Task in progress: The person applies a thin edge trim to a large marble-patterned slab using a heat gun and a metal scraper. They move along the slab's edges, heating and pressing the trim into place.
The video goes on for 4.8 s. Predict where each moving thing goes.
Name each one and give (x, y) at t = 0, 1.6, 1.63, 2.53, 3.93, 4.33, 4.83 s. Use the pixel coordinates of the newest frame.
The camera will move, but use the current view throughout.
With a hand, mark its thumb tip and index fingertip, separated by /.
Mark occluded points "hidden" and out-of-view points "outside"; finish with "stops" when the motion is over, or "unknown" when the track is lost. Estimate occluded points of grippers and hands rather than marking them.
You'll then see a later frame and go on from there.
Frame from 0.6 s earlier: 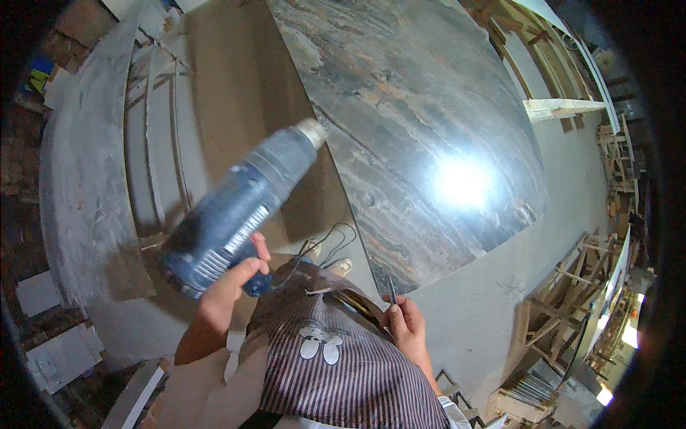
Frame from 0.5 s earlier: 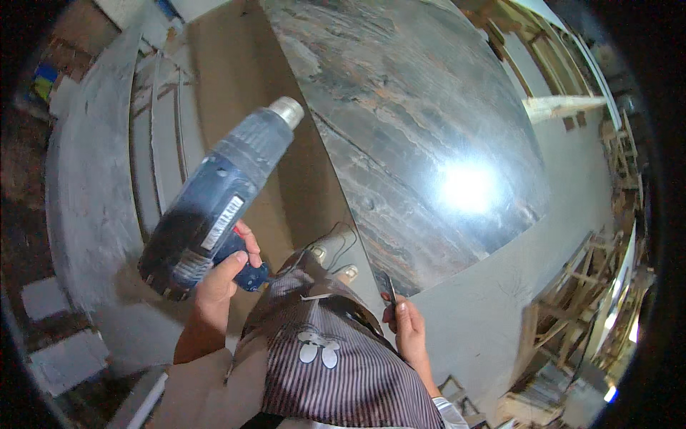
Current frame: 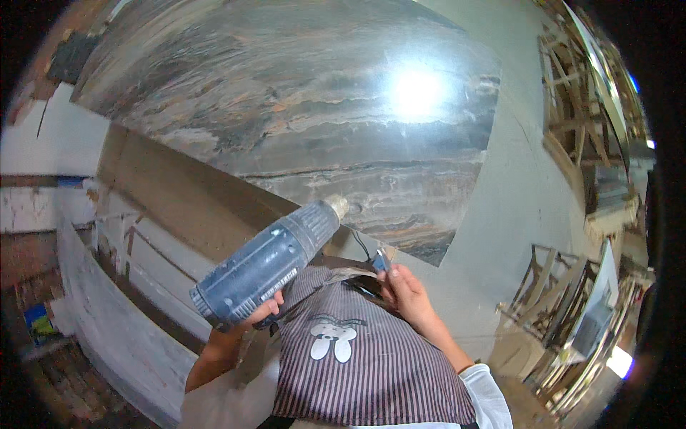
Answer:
blue heat gun: (266, 265) (245, 263) (245, 263) (249, 264) stops
thin metal scraper: (382, 261) (337, 239) stops
left hand: (274, 301)/(274, 285) (245, 297)/(249, 273) (245, 298)/(249, 273) (252, 297)/(253, 279) (255, 298)/(257, 282) stops
right hand: (391, 271)/(381, 280) (338, 250)/(330, 261) (338, 250)/(330, 261) (340, 251)/(332, 262) (343, 252)/(338, 258) (343, 251)/(340, 257) (343, 250)/(334, 261)

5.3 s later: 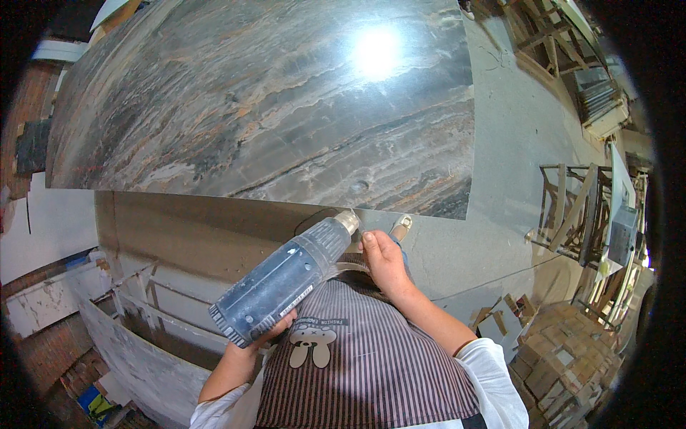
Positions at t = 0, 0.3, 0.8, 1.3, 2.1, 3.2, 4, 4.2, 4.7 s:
blue heat gun: (279, 282) (280, 283) (286, 283) (293, 283) (305, 286) (334, 293) (366, 323) (389, 300) (401, 289)
thin metal scraper: (360, 227) (361, 227) (364, 228) (372, 233) (381, 235) (423, 245) (415, 196) (362, 182) hidden
left hand: (292, 314)/(290, 304) (293, 314)/(293, 301) (296, 314)/(290, 292) (303, 315)/(298, 294) (316, 319)/(312, 298) (346, 326)/(340, 303) (397, 334)/(390, 328) (413, 319)/(403, 308) (414, 297)/(394, 297)
right hand: (365, 234)/(361, 246) (367, 234)/(362, 247) (370, 235)/(366, 248) (378, 237)/(373, 249) (389, 236)/(384, 250) (428, 256)/(423, 265) (441, 203)/(429, 193) (393, 179)/(382, 172) (477, 209)/(469, 200)

